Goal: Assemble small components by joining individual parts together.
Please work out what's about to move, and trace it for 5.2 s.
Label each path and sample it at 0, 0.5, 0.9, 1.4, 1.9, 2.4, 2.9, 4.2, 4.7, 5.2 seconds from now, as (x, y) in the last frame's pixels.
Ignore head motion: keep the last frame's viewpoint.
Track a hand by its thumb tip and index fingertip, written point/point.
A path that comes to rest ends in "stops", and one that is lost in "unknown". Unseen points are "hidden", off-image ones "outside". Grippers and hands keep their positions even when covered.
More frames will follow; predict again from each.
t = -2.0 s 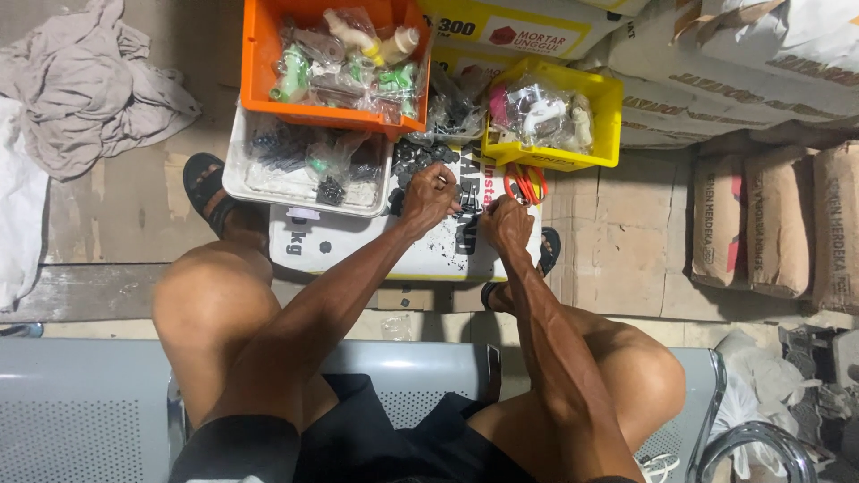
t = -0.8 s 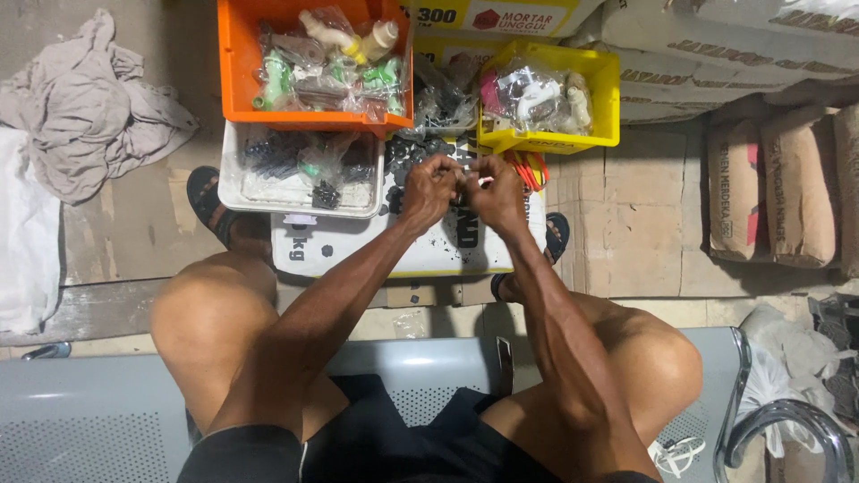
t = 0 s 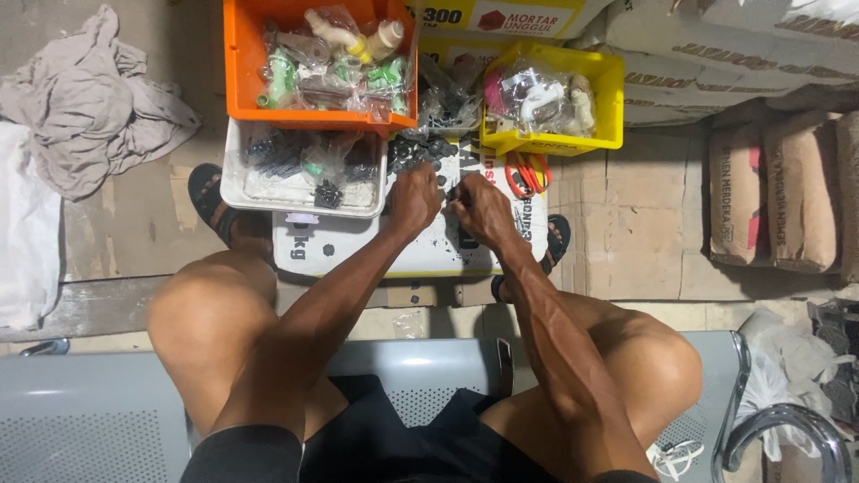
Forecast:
black rubber washer: hidden hidden (448, 184) (460, 187) (466, 186) hidden hidden hidden hidden hidden
left hand: (431, 179)/(432, 185) (439, 196)/(439, 195) (444, 190)/(447, 182) (454, 189)/(463, 188) (461, 186)/(470, 181) (426, 182)/(428, 179) (435, 179)/(433, 174) (463, 179)/(466, 171) stops
right hand: (455, 207)/(459, 199) (493, 212)/(493, 211) (473, 198)/(469, 197) (469, 193)/(463, 197) (469, 190)/(467, 176) (510, 193)/(506, 188) (501, 215)/(496, 216) (481, 194)/(473, 200) stops

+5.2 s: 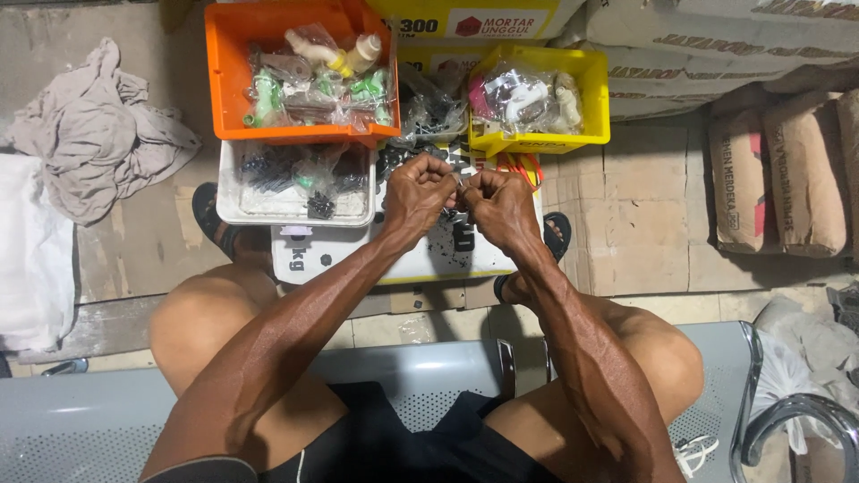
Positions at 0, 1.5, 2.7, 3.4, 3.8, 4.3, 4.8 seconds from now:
small metal screw: hidden hidden (450, 194) (447, 177) (452, 186) (455, 189) hidden
black rubber washer: hidden hidden (437, 191) (443, 168) (447, 181) (452, 187) hidden
left hand: (452, 178)/(451, 172) (412, 226)/(409, 222) (429, 195)/(437, 187) (437, 170)/(438, 163) (442, 178)/(448, 172) (452, 179)/(459, 173) (416, 224)/(419, 215)
right hand: (469, 191)/(460, 197) (501, 218)/(505, 225) (460, 190)/(454, 192) (454, 184)/(449, 187) (456, 194)/(451, 197) (452, 195)/(454, 176) (475, 215)/(476, 208)

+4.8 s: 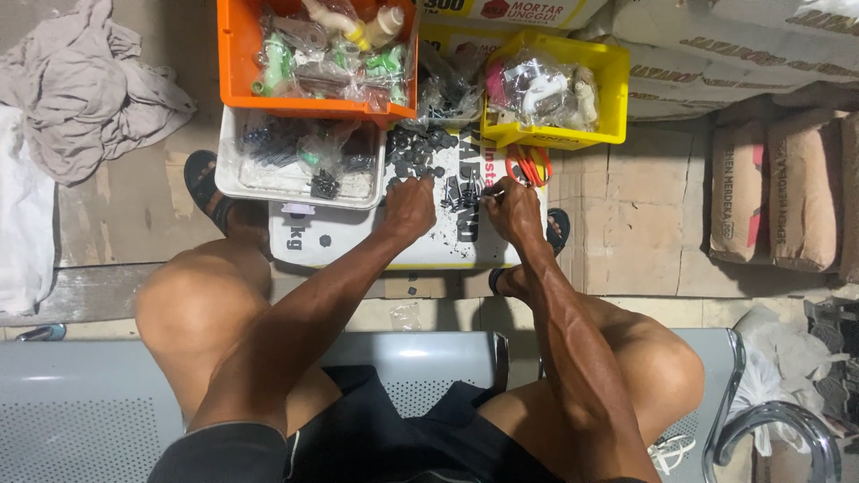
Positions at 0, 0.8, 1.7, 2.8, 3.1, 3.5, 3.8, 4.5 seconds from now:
black rubber washer: hidden (429, 182) (451, 180) (457, 177) (460, 175) (461, 178) hidden hidden
left hand: (424, 207)/(427, 197) (434, 192)/(434, 190) (448, 168)/(451, 166) (453, 176)/(452, 171) (457, 187)/(464, 185) (453, 177)/(463, 174) (435, 191)/(439, 188) (414, 193)/(416, 187)
right hand: (486, 202)/(488, 195) (506, 213)/(505, 213) (471, 193)/(468, 191) (468, 194)/(464, 196) (470, 188)/(467, 190) (466, 179)/(467, 178) (482, 188)/(486, 188) (513, 201)/(512, 204)

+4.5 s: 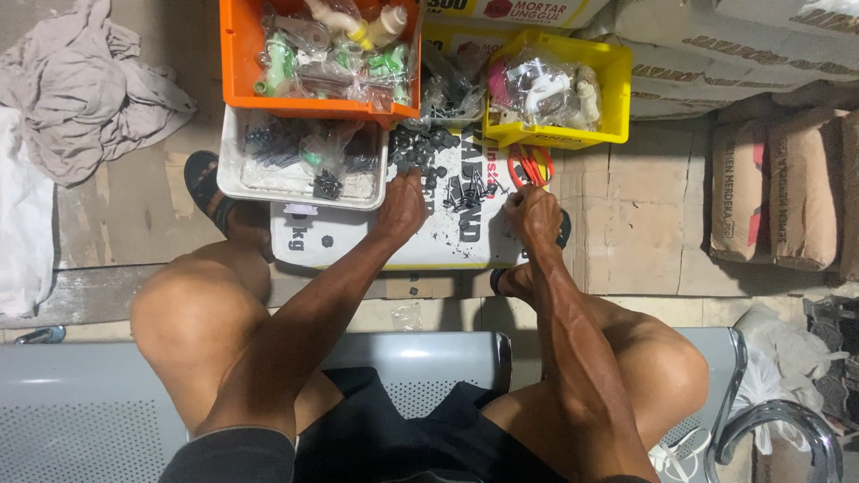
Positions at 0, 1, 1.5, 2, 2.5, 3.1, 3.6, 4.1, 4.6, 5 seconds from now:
black rubber washer: hidden (434, 184) (457, 180) (462, 186) (462, 173) hidden hidden hidden hidden hidden
black rubber washer: hidden hidden hidden hidden hidden hidden (440, 175) (450, 162) (462, 170) (463, 172)
left hand: (415, 191)/(417, 185) (442, 188)/(447, 188) (455, 181)/(457, 171) (462, 188)/(465, 183) (460, 172)/(464, 166) (430, 188)/(433, 179) (439, 185)/(438, 178) (449, 166)/(449, 157) (458, 165)/(460, 158) (456, 172)/(467, 168)
right hand: (514, 199)/(513, 202) (481, 185)/(474, 191) (470, 192)/(470, 198) (469, 192)/(467, 197) (467, 189)/(468, 170) (526, 193)/(524, 192) (504, 215)/(504, 217) (479, 190)/(475, 190) stops

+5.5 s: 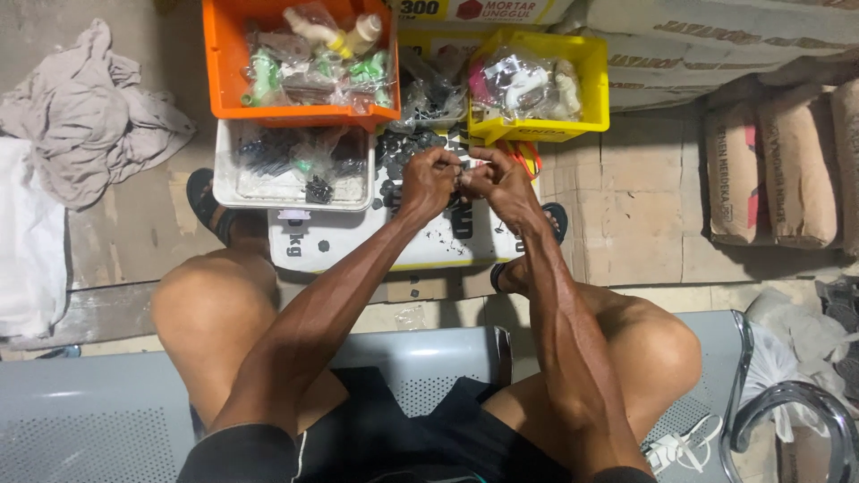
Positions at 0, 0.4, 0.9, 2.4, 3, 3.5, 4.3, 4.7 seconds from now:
small metal screw: (463, 166) (450, 189) hidden hidden hidden hidden hidden hidden
black rubber washer: (459, 168) (447, 192) hidden hidden hidden hidden hidden hidden
small metal screw: hidden hidden hidden (457, 194) (458, 190) (471, 181) hidden hidden
black rubber washer: hidden hidden hidden (446, 182) (454, 186) (467, 179) hidden hidden
left hand: (452, 169)/(458, 164) (435, 180)/(445, 174) (405, 186)/(409, 187) (439, 180)/(446, 174) (454, 186)/(459, 183) (467, 181)/(472, 177) (413, 197)/(417, 197) (412, 202)/(413, 197)
right hand: (462, 182)/(469, 155) (455, 192)/(456, 189) (506, 210)/(504, 212) (466, 196)/(461, 203) (466, 191)/(464, 192) (470, 178)/(478, 179) (530, 204)/(526, 202) (517, 209)/(515, 213)

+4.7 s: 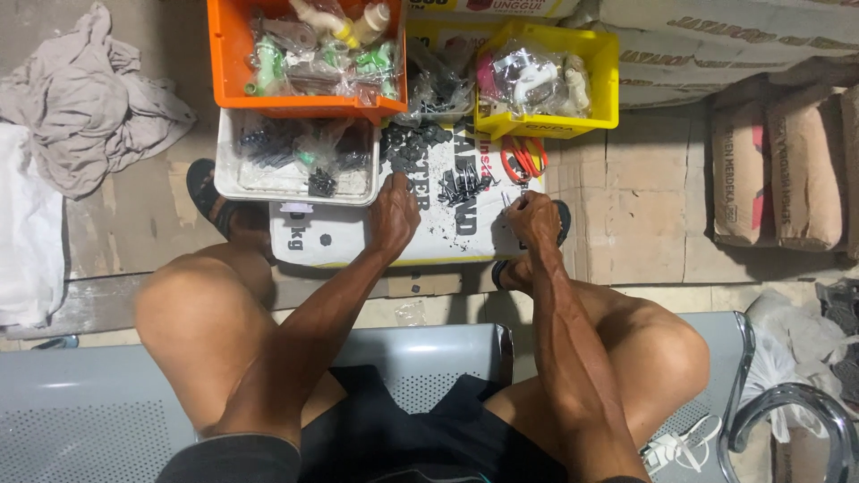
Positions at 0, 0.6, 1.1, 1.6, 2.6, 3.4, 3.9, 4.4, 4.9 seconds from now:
small metal screw: (506, 201) (528, 180) (477, 168) (462, 168) (449, 200) hidden hidden hidden hidden
small metal screw: hidden hidden hidden hidden hidden hidden (473, 188) (467, 182) (456, 185)
black rubber washer: hidden hidden hidden hidden hidden hidden hidden (431, 184) (447, 174)
left hand: (410, 196)/(411, 191) (415, 196)/(415, 195) (454, 159)/(457, 144) (447, 166)/(457, 158) (410, 212)/(410, 209) (398, 213)/(398, 203) (404, 200)/(402, 182) (434, 178)/(438, 193) (442, 172)/(443, 163)
right hand: (518, 205)/(516, 209) (525, 188)/(527, 191) (485, 189)/(477, 188) (470, 185)/(468, 186) (455, 203)/(462, 197) (504, 196)/(511, 197) (475, 186)/(476, 191) (473, 182)/(472, 189) (461, 186)/(458, 194)

